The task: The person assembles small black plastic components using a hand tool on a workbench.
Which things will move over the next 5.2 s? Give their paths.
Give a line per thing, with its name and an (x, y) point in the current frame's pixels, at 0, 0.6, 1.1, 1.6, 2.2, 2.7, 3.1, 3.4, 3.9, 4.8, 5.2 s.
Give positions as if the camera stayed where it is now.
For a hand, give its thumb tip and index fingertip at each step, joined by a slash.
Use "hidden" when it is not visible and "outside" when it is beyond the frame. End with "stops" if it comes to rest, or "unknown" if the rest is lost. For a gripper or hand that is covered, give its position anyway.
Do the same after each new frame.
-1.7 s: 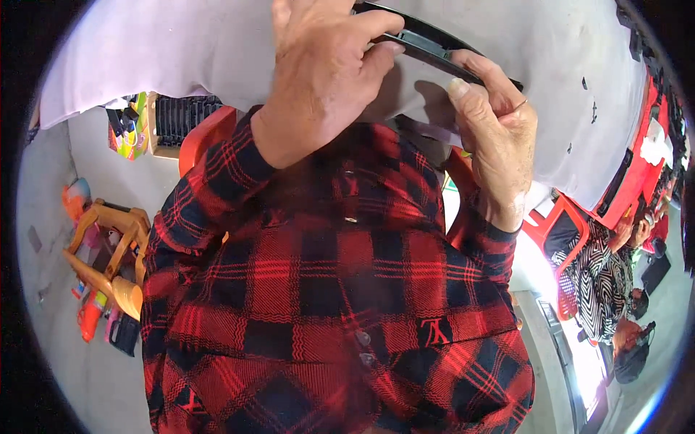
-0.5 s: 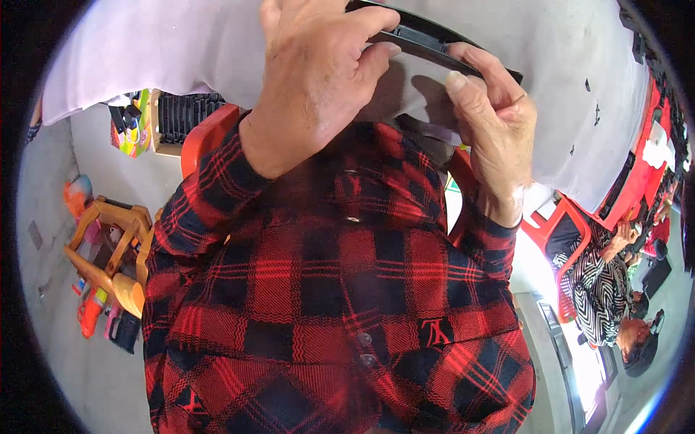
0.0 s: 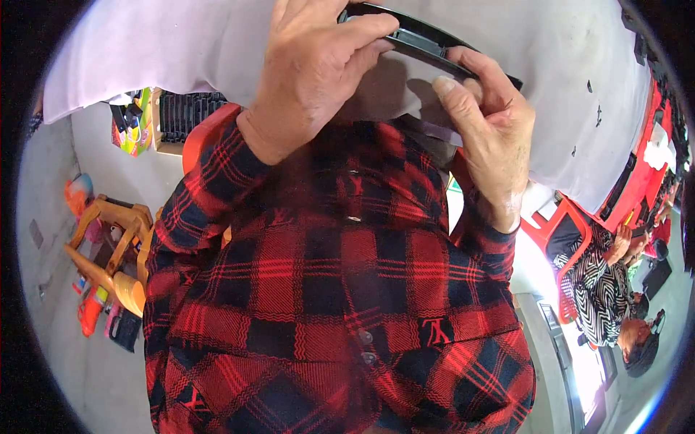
hand tool with yellow-green handle: hidden (547, 171) (464, 28) (438, 27) (441, 13) (444, 14) (439, 15) (440, 22) (434, 31) (440, 19) (437, 25)
left hand: (399, 37)/(389, 27) (411, 35)/(424, 30) (400, 47)/(426, 3) (393, 34)/(411, 1) (398, 38)/(426, 6) (390, 35)/(423, 6) (395, 36)/(420, 8) (399, 39)/(427, 14) (395, 40)/(422, 8) (404, 36)/(435, 7) (400, 33)/(426, 6)
right hand: (436, 80)/(443, 57) (633, 139)/(574, 72) unknown

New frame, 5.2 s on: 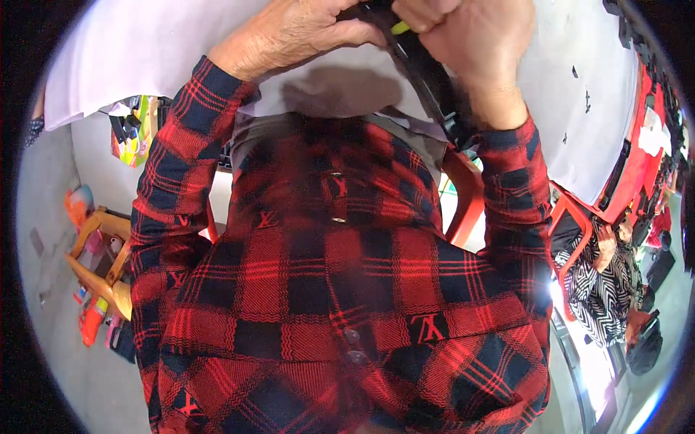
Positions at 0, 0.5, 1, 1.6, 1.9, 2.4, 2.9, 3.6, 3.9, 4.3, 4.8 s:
long black plastic component: (400, 36) (401, 43) (404, 42) (414, 45) (407, 44) (425, 5) (406, 15) (306, 112) (299, 112) (309, 102) (341, 34)
hand tool with yellow-green handle: (410, 24) (415, 26) (429, 28) (541, 73) hidden hidden hidden hidden hidden hidden hidden

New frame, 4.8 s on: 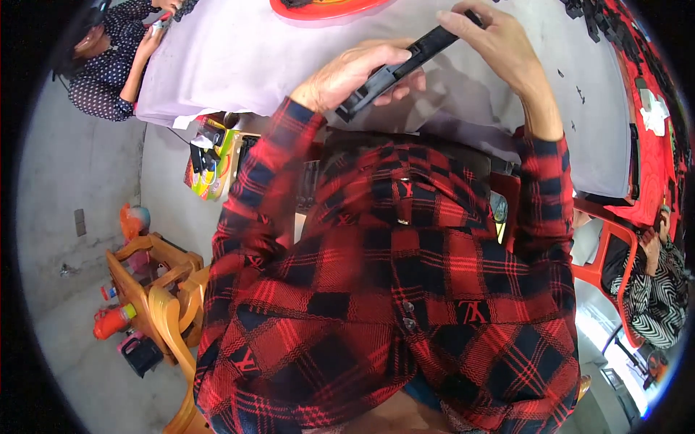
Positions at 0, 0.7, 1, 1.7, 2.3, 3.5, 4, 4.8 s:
long black plastic component: (409, 61) (426, 66) (435, 67) (430, 73) stops
hand tool with yellow-green handle: hidden hidden (517, 79) (455, 60) (459, 53) (452, 55) (455, 59) (472, 58)
left hand: (400, 44)/(425, 55) (422, 81)/(435, 55) (433, 83)/(453, 55) (439, 95)/(450, 76) stops
right hand: (447, 14)/(456, 26) (519, 36)/(511, 56) (573, 39)/(539, 50) (517, 13)/(492, 51) outside/(492, 44) outside/(495, 40) (495, 1)/(485, 43) (526, 10)/(515, 43)

